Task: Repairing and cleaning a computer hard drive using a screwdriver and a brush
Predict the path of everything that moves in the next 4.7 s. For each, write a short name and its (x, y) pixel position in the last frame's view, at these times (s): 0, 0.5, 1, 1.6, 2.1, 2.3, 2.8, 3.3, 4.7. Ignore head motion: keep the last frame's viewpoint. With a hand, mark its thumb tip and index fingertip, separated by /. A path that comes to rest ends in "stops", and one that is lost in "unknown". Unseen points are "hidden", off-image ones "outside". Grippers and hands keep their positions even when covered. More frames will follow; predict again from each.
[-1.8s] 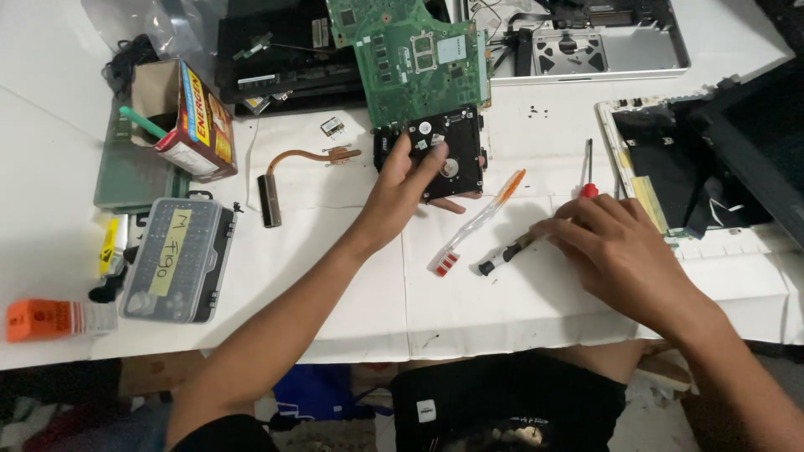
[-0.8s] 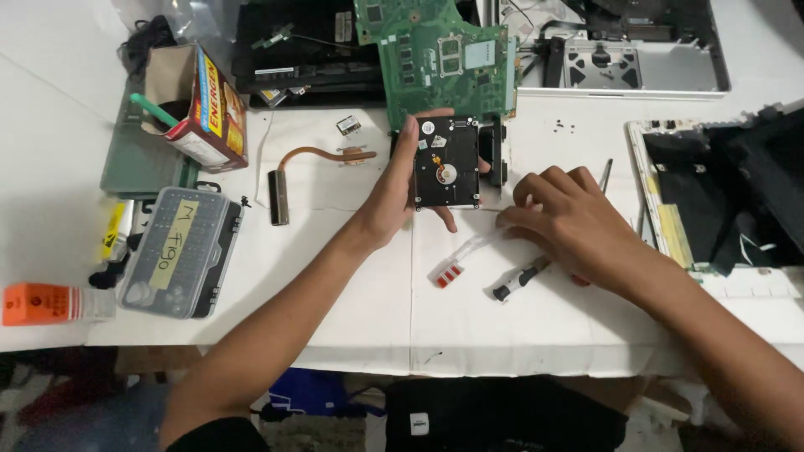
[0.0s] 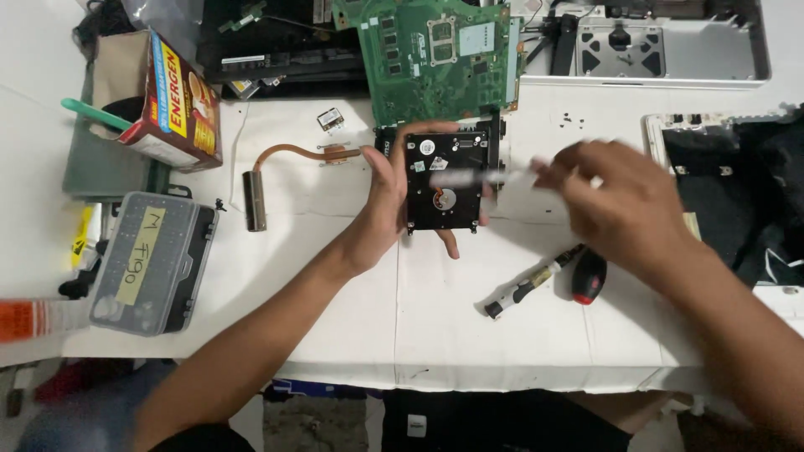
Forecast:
laptop hard drive: (445, 182) (450, 191) (449, 193) (455, 207) (435, 194) (431, 191) (423, 190) (422, 187) (465, 198)
clear toothbrush with red bristles: (534, 176) (517, 183) (520, 181) (536, 188) (523, 198) (526, 187) (524, 191) (517, 186) (574, 180)
left hand: (369, 156)/(452, 136) (372, 158)/(460, 141) (382, 163)/(467, 148) (467, 206)/(487, 175) (371, 160)/(468, 136) (355, 154)/(464, 128) (344, 146)/(444, 137) (339, 135)/(444, 132) (476, 213)/(506, 167)
right hand: (554, 179)/(530, 175) (543, 185)/(516, 183) (544, 178)/(527, 178) (554, 178)/(556, 180) (545, 181)/(537, 181) (554, 176)/(541, 179) (548, 180)/(532, 177) (548, 178)/(526, 180) (571, 201)/(562, 156)

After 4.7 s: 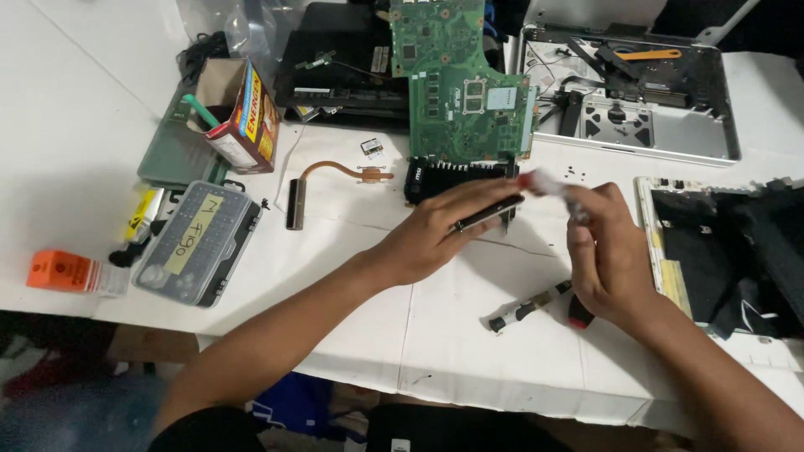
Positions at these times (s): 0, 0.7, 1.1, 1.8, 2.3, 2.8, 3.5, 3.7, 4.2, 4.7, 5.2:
laptop hard drive: (487, 213) (467, 200) (469, 211) (455, 217) (470, 208) (463, 195) (472, 193) (470, 190) (484, 205) (474, 189) (517, 228)
clear toothbrush with red bristles: (575, 208) (545, 216) (594, 191) (536, 223) (587, 181) (556, 209) (510, 235) (502, 242) (558, 192) (548, 196) (581, 206)
left hand: (495, 226)/(523, 191) (483, 211)/(497, 166) (466, 186)/(463, 189) (457, 174)/(479, 175) (474, 210)/(485, 151) (481, 206)/(466, 188) (471, 194)/(453, 196) (473, 200)/(455, 193) (449, 173)/(480, 182) (435, 164)/(467, 169) (493, 248)/(501, 203)
right hand: (572, 228)/(566, 191) (546, 231)/(538, 208) (602, 199)/(590, 190) (548, 228)/(528, 224) (598, 196)/(592, 188) (561, 223)/(555, 194) (531, 248)/(521, 232) (536, 251)/(524, 236) (565, 203)/(555, 194) (576, 208)/(545, 199) (550, 216)/(558, 220)

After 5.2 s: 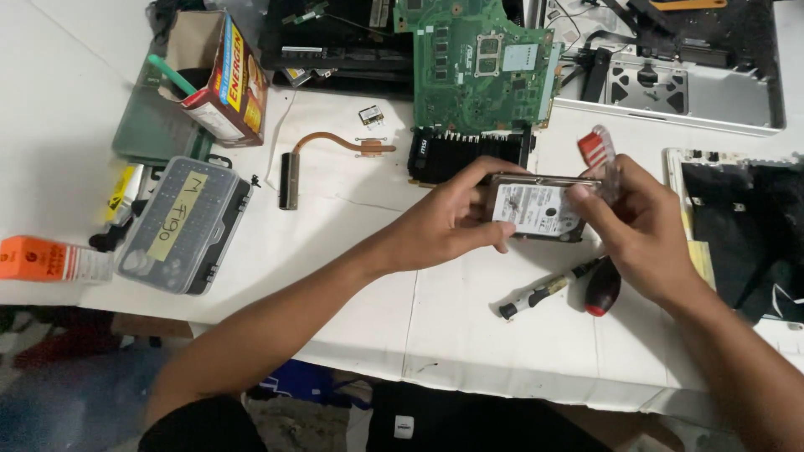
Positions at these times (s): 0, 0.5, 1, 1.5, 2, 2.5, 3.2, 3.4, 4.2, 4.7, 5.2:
left hand: (512, 232)/(521, 181) (510, 229)/(529, 185) (508, 224)/(529, 181) (506, 221)/(533, 180) (506, 220)/(533, 184) (508, 223)/(534, 182) (508, 219)/(534, 183) stops

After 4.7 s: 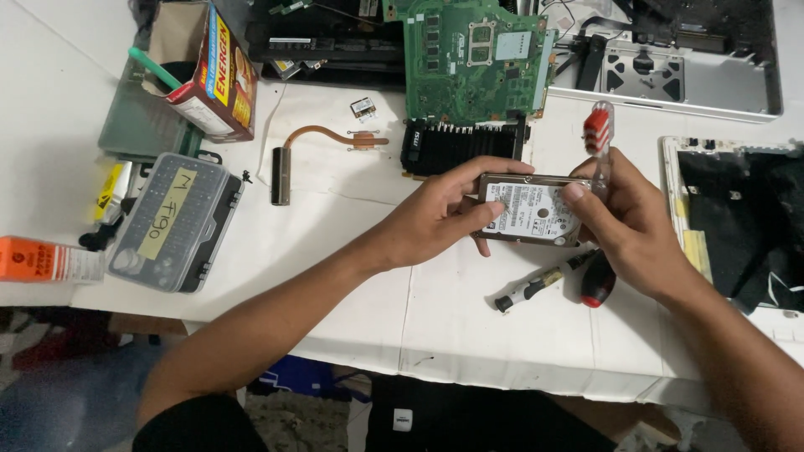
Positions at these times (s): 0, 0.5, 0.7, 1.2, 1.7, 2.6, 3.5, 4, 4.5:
left hand: (501, 207)/(528, 170) (498, 208)/(526, 174) (495, 213)/(521, 182) (493, 225)/(517, 191) stops

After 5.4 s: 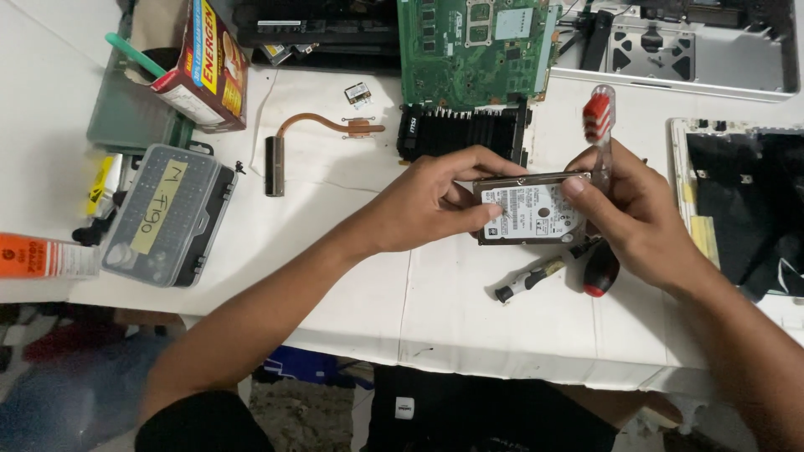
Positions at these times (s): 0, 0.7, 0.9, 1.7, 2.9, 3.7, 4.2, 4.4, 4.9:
laptop hard drive: (530, 208) (544, 191) (550, 185) (555, 187) (508, 134) (505, 132) (494, 122) (503, 136) (508, 145)
clear toothbrush with red bristles: (602, 161) (625, 140) (638, 132) (655, 162) (613, 125) (563, 161) (548, 171) (584, 139) (639, 106)
left hand: (499, 213)/(523, 175) (508, 233)/(521, 154) (514, 236)/(523, 130) (509, 229)/(525, 131) (488, 184)/(488, 100) (484, 183)/(487, 101) (475, 171)/(476, 92) (481, 184)/(489, 103) (486, 187)/(493, 113)
right hand: (570, 185)/(571, 188) (590, 166)/(584, 168) (607, 159)/(599, 161) (618, 173)/(614, 166) (610, 135)/(594, 129) (605, 150)/(572, 140) (603, 151)/(572, 147) (603, 148)/(578, 131) (653, 114)/(635, 113)

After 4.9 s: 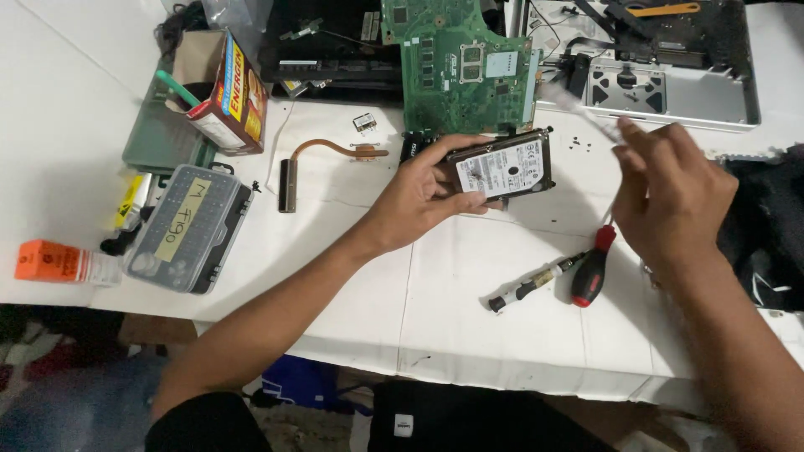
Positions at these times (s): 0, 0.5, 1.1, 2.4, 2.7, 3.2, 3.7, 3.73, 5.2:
laptop hard drive: (502, 168) (527, 195) (495, 185) (479, 169) (474, 165) (476, 161) (479, 178) (476, 172) (493, 160)
clear toothbrush with red bristles: (618, 134) (596, 155) (577, 156) (566, 167) (566, 174) (556, 186) (589, 176) (589, 176) (553, 173)
left hand: (483, 205)/(489, 140) (485, 203)/(523, 191) (494, 194)/(510, 161) (483, 212)/(481, 146) (480, 205)/(472, 139) (480, 202)/(476, 139) (479, 204)/(482, 161) (480, 204)/(482, 152) (479, 206)/(463, 134)
right hand: (631, 142)/(614, 140) (571, 180)/(574, 173) (574, 181)/(577, 162) (578, 177)/(566, 168) (580, 178)/(570, 162) (573, 185)/(564, 172) (603, 177)/(599, 168) (603, 176)/(599, 167) (576, 179)/(546, 171)

